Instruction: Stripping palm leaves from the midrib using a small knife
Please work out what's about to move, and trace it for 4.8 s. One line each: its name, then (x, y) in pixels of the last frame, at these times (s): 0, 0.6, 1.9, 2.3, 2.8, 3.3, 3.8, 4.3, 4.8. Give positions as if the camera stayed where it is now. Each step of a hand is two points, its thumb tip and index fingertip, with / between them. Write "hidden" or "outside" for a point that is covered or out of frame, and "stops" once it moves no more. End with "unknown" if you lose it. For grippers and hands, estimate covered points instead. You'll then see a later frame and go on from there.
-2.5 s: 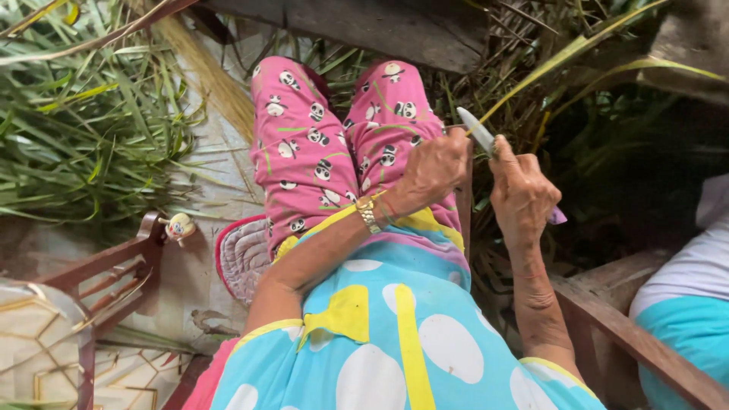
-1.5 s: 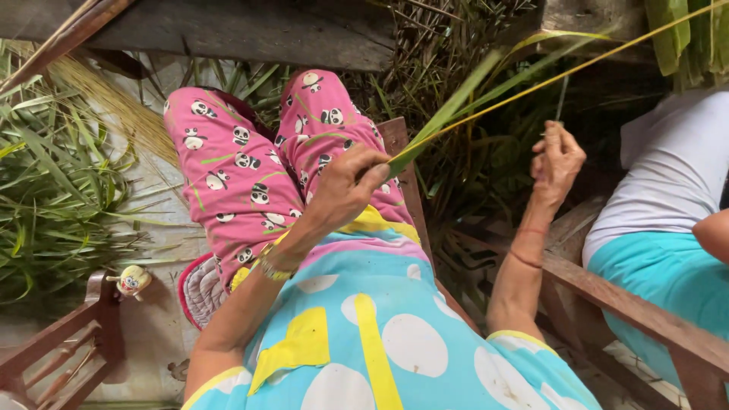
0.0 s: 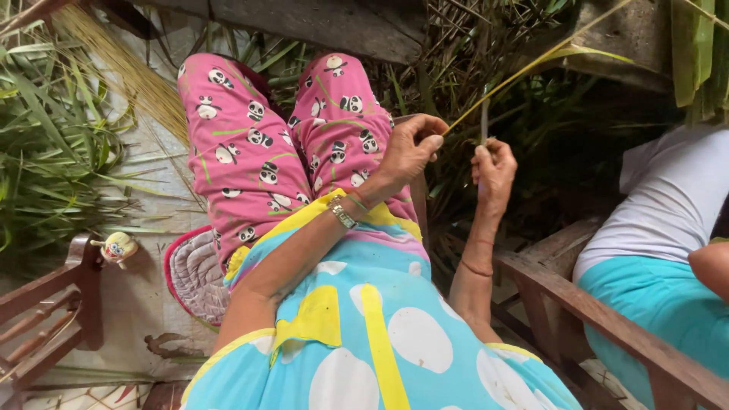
small knife with purple handle: (484, 137) (440, 146) (487, 129) (514, 127) (541, 132) (475, 155) (447, 148) (476, 139) (499, 135)
palm leaflet midrib: (530, 66) (532, 70) (492, 115) (468, 140) (470, 125) (511, 70) (544, 86) (528, 103) (499, 134)
left hand: (446, 136)/(449, 126) (430, 131)/(433, 132) (400, 168)/(401, 171) (359, 188)/(362, 187) (333, 174)/(339, 175) (424, 129)/(426, 131) (444, 138)/(445, 140) (437, 155)/(434, 155) (390, 180)/(389, 184)
right hand: (478, 147)/(481, 141) (435, 156)/(442, 133) (489, 122)/(485, 113) (520, 122)/(515, 113) (546, 129)/(542, 121) (482, 143)/(484, 130) (444, 146)/(450, 132) (475, 138)/(470, 130) (499, 135)/(490, 128)

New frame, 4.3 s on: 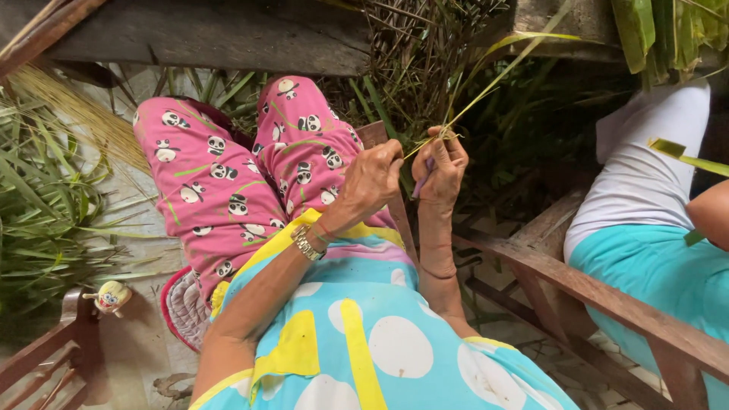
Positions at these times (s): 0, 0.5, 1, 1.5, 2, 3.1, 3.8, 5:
small knife with purple handle: (439, 139) (460, 131) (470, 127) (471, 119) (466, 118) (499, 123) (412, 149) (502, 129)
palm leaflet midrib: (481, 97) (458, 131) (425, 152) (414, 154) (408, 161) (405, 142) (513, 85) (398, 174)
left hand: (402, 161)/(399, 160) (359, 193)/(358, 196) (321, 215)/(319, 221) (305, 229)/(309, 234) (307, 242)/(312, 246) (300, 218)/(302, 223) (396, 157)/(400, 156) (286, 226)/(292, 228)
right hand: (436, 138)/(431, 131) (460, 131)/(451, 126) (472, 125)/(462, 120) (471, 118)/(464, 112) (468, 115)/(459, 111) (501, 120)/(496, 116) (406, 155)/(407, 143) (506, 129)/(495, 121)

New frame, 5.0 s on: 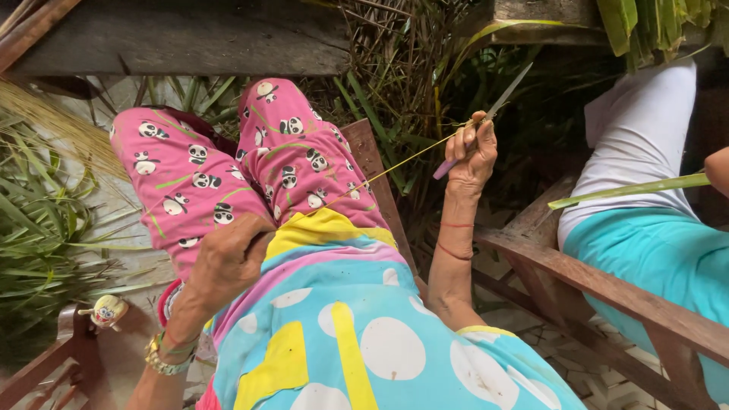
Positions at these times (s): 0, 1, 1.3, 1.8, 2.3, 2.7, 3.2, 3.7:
small knife with purple handle: (484, 121) (401, 147) (383, 150) (437, 127) (457, 119) (485, 110) (431, 140) (406, 147)
palm leaflet midrib: (382, 173) (471, 77) (483, 73) (439, 119) (410, 147) (392, 160) (418, 78) (458, 88)
left hand: (269, 234)/(276, 235) (353, 159)/(351, 156) (372, 163)/(371, 165) (341, 196)/(344, 198) (302, 222)/(308, 223) (272, 228)/(277, 230) (312, 174)/(314, 172) (357, 172)/(356, 177)
right hand: (489, 120)/(477, 113) (400, 153)/(401, 132) (376, 161)/(373, 149) (437, 126)/(425, 121) (459, 118)/(446, 111) (493, 107)/(480, 100) (432, 132)/(426, 123) (402, 142)/(392, 134)

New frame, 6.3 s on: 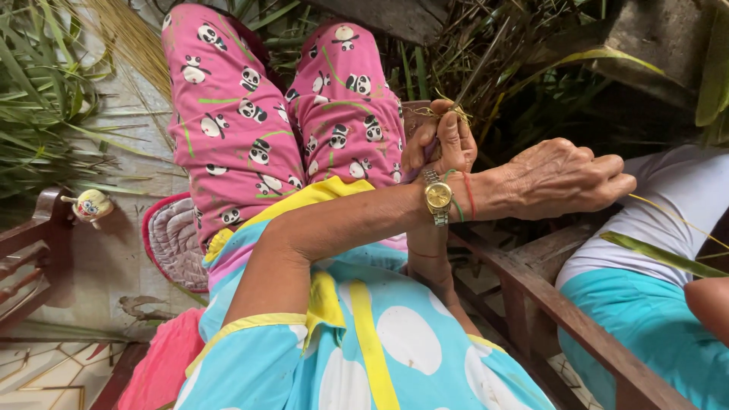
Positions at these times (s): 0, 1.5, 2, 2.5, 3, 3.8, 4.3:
small knife with purple handle: (458, 102) (494, 164) (481, 139) (515, 126) (541, 123) (438, 126) (460, 132)
palm leaflet midrib: (678, 219) (647, 68) (611, 113) (546, 118) (434, 127) (568, 78) (538, 91)
left hand: (599, 176)/(606, 184) (501, 116)/(500, 109) (457, 143)/(453, 144) (384, 159)/(380, 164) (278, 140)/(279, 143) (424, 124)/(425, 124) (401, 138)/(404, 143)
right hand: (454, 118)/(438, 108) (527, 146)/(521, 129) (479, 139)/(469, 125) (514, 130)/(501, 117) (545, 125)/(530, 111) (430, 134)/(435, 116) (456, 126)/(447, 116)

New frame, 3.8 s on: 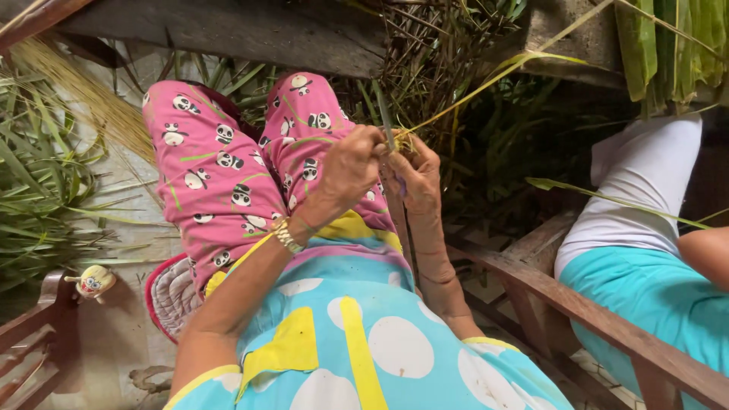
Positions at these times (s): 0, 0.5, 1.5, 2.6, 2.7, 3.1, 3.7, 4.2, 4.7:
small knife with purple handle: (392, 143) (417, 146) (468, 126) (427, 142) (430, 139) (408, 153) (465, 126) (412, 146) (468, 125)
palm leaflet midrib: (490, 82) (471, 97) (339, 156) (351, 154) (395, 143) (333, 188) (316, 196) (367, 165) (335, 182)
left hand: (381, 144)/(381, 144) (363, 160)/(367, 164) (214, 195)/(214, 198) (401, 194)/(406, 187) (391, 173)/(398, 161) (393, 159)/(391, 160) (375, 174)/(378, 179) (393, 146)/(397, 149) (376, 164)/(377, 167)
right hand: (387, 152)/(387, 135) (412, 141)/(402, 134) (474, 124)/(461, 117) (427, 142)/(416, 131) (430, 142)/(417, 130) (405, 157)/(402, 143) (462, 121)/(453, 118) (407, 146)/(405, 135) (467, 118)/(458, 116)

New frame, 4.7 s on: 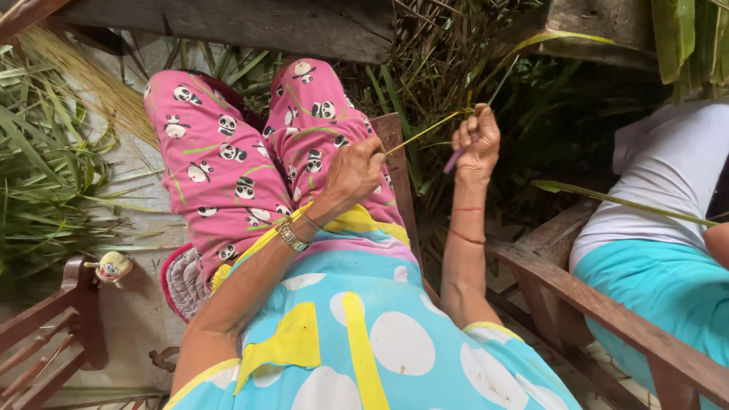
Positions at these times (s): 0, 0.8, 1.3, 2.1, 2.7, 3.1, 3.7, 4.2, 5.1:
small knife with purple handle: (481, 116) (439, 140) (434, 142) (441, 130) (421, 143) (452, 130) (416, 143) (447, 129) (462, 210)
palm leaflet midrib: (342, 177) (346, 186) (352, 171) (349, 187) (347, 176) (343, 183) (362, 167) (357, 185) (78, 184)
left hand: (384, 158)/(385, 161) (398, 157)/(397, 154) (400, 143)/(401, 140) (398, 157)/(399, 156) (405, 148)/(410, 143) (395, 162)/(398, 160) (402, 144)/(408, 150) (393, 161)/(391, 167) (117, 155)/(124, 154)
right hand: (481, 109)/(471, 107) (440, 123)/(429, 123) (431, 133)/(427, 125) (443, 119)/(433, 118) (418, 138)/(413, 134) (452, 116)/(440, 115) (411, 144)/(411, 130) (454, 117)/(441, 115) (457, 206)/(460, 210)

